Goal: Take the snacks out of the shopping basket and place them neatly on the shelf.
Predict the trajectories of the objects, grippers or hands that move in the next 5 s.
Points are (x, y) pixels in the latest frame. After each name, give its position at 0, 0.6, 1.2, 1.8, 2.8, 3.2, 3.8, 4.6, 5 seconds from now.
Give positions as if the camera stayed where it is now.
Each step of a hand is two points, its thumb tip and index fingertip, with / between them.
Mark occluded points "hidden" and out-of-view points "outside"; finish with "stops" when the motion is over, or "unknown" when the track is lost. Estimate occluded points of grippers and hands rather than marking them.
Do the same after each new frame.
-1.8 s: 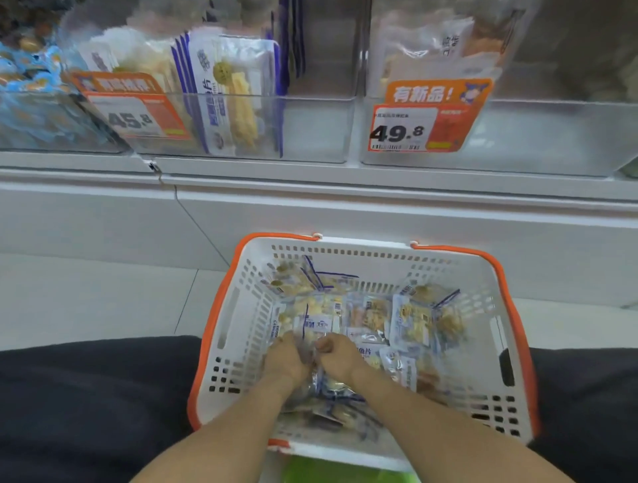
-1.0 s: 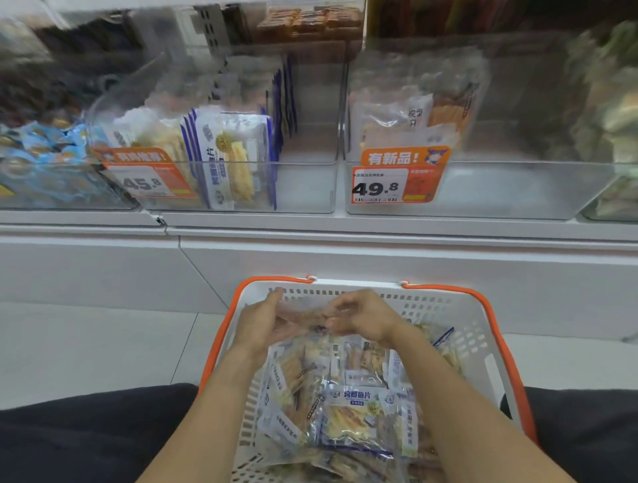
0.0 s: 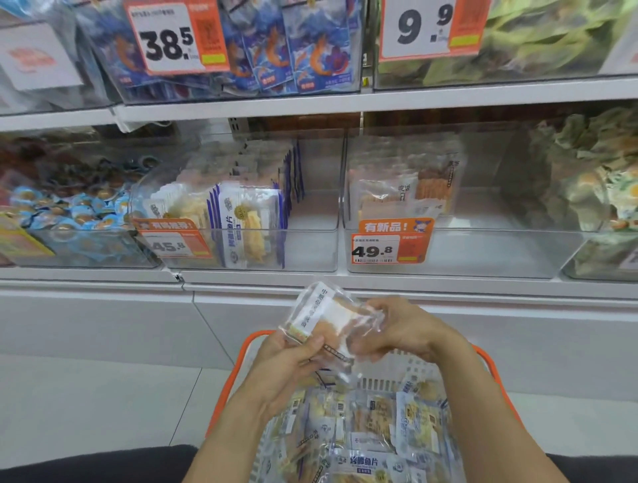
clear packet of orange-brown snack: (331, 327) (428, 188) (435, 181) (441, 186) stops
blue-and-white fish slice packet: (366, 470) hidden hidden hidden outside (361, 478) (343, 364) (247, 214) (245, 226)
left hand: (326, 343)/(320, 330) (380, 252)/(358, 227) (389, 237)/(334, 180) (388, 235)/(338, 180) outside/(351, 457) (358, 472)/(346, 444) (320, 366)/(327, 354) (208, 246)/(201, 196) (202, 235)/(198, 193)
right hand: (355, 356)/(352, 325) (418, 220)/(429, 192) (419, 192)/(445, 193) (475, 191)/(484, 195) outside/(375, 450) (370, 466)/(364, 440) (368, 381)/(359, 368) (280, 207)/(285, 216) (259, 210)/(289, 235)

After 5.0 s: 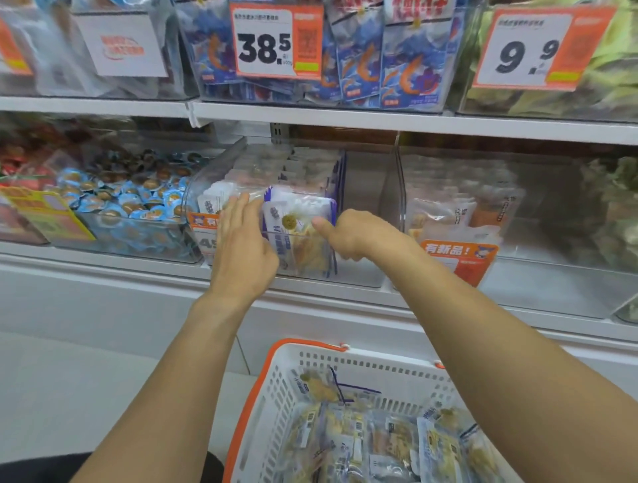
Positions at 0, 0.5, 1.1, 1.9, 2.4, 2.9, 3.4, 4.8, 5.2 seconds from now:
blue-and-white fish slice packet: hidden hidden (320, 432) (345, 437) (358, 432) (351, 366) (320, 192) (289, 229) (281, 229)
left hand: (257, 238)/(257, 196) (339, 411)/(333, 393) (342, 467)/(339, 452) (330, 451)/(335, 442) (344, 410)/(351, 389) (337, 339)/(343, 343) (307, 208)/(276, 166) (280, 228)/(252, 178) (329, 353)/(332, 351)
right hand: (316, 219)/(342, 247) (352, 381)/(346, 377) (366, 459)/(364, 451) (381, 430)/(363, 461) (373, 425)/(363, 417) (365, 372)/(375, 359) (342, 207)/(345, 205) (296, 215)/(329, 197) (353, 363)/(346, 363)

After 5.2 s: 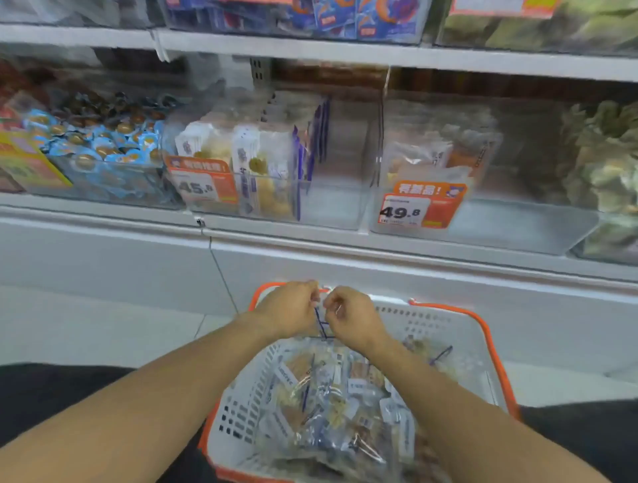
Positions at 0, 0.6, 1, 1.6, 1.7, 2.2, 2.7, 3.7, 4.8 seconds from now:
clear packet of orange-brown snack: (294, 368) (294, 368) (305, 392) (340, 349) (346, 337) (442, 222) (510, 169) (471, 173) (471, 173)
left hand: (311, 298)/(314, 297) (320, 417)/(302, 375) (326, 416)/(321, 400) (318, 341)/(324, 350) (323, 325)/(329, 333) (389, 252)/(383, 232) (428, 212)/(382, 157) (400, 210)/(377, 168) (358, 389)/(370, 353)
right hand: (333, 308)/(327, 307) (342, 437)/(344, 405) (327, 406)/(348, 393) (346, 358)/(343, 359) (353, 347)/(348, 348) (435, 250)/(447, 249) (507, 191)/(527, 180) (516, 185)/(535, 181) (372, 389)/(369, 383)

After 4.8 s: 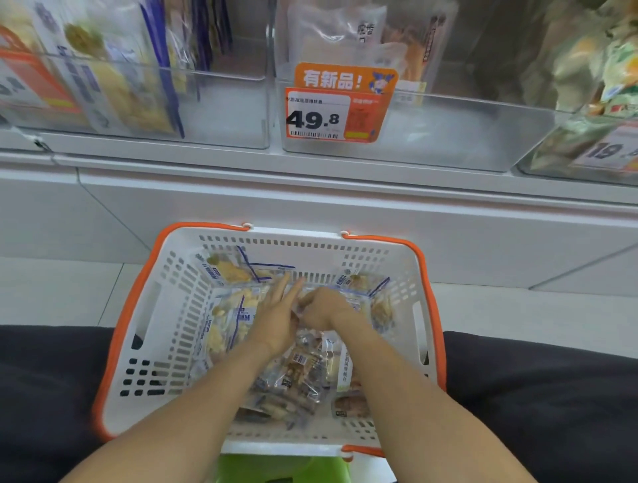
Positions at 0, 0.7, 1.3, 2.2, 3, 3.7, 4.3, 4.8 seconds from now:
blue-and-white fish slice packet: hidden (299, 269) (233, 7) (293, 15) outside outside outside outside
left hand: (290, 319)/(302, 282) (284, 269)/(286, 262) (126, 31)/outside (170, 30)/outside (173, 29)/outside outside (269, 363)/(259, 334) (260, 352)/(261, 326)
right hand: (303, 319)/(302, 312) (296, 273)/(303, 252) outside outside outside/(161, 3) outside (296, 324)/(302, 301) (287, 362)/(292, 335)

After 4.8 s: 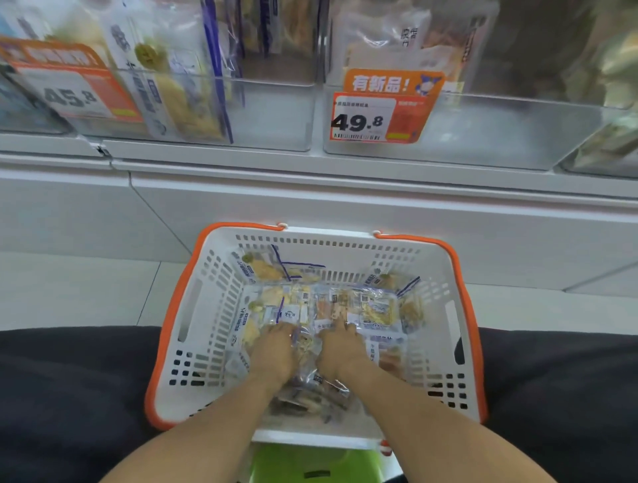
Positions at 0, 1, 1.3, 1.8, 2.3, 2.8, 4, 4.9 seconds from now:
blue-and-white fish slice packet: hidden (310, 307) (307, 290) (272, 55) (287, 8) stops
left hand: (293, 348)/(294, 323) (290, 303)/(278, 297) (280, 289)/(281, 268) (219, 74)/(197, 28) (202, 51)/(185, 12) (199, 54)/(187, 20) (293, 357)/(278, 332) (297, 287)/(300, 282)
right hand: (319, 359)/(323, 333) (329, 312)/(328, 306) (318, 272)/(323, 267) (298, 64)/(291, 28) outside outside (326, 369)/(324, 317) (315, 280)/(321, 268)

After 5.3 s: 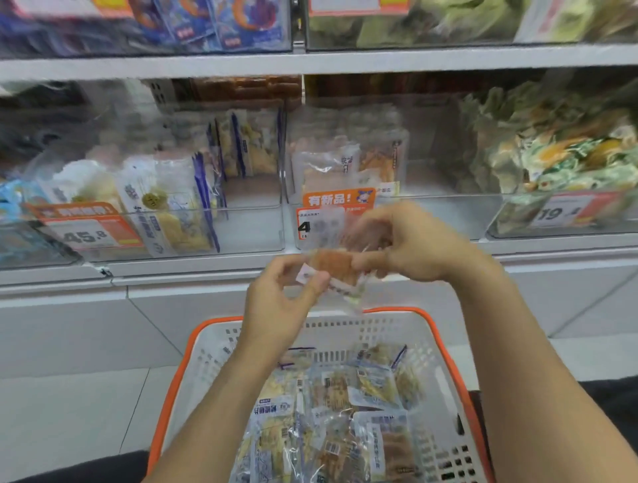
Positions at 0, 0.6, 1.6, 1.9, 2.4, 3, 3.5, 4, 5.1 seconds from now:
clear packet of orange-brown snack: (336, 264) (391, 159) (386, 159) (386, 159) (386, 159) (386, 159) (386, 159) hidden hidden
clear packet of orange-brown snack: (391, 446) (391, 446) (391, 446) (380, 440) (354, 430) (326, 358) (378, 256) (407, 159) (382, 161)
left hand: (327, 270)/(314, 257) (342, 212)/(302, 161) (318, 340)/(319, 328) (347, 451)/(347, 436) (340, 416)/(331, 424) (320, 350)/(328, 354) (362, 276)/(334, 266) (336, 227)/(281, 166) (323, 224)/(283, 168)
right hand: (354, 267)/(350, 248) (405, 165)/(420, 157) (335, 332)/(350, 335) (388, 451)/(383, 414) (341, 417)/(366, 412) (347, 357)/(350, 348) (394, 269)/(399, 243) (416, 172)/(423, 152) (378, 166)/(413, 132)

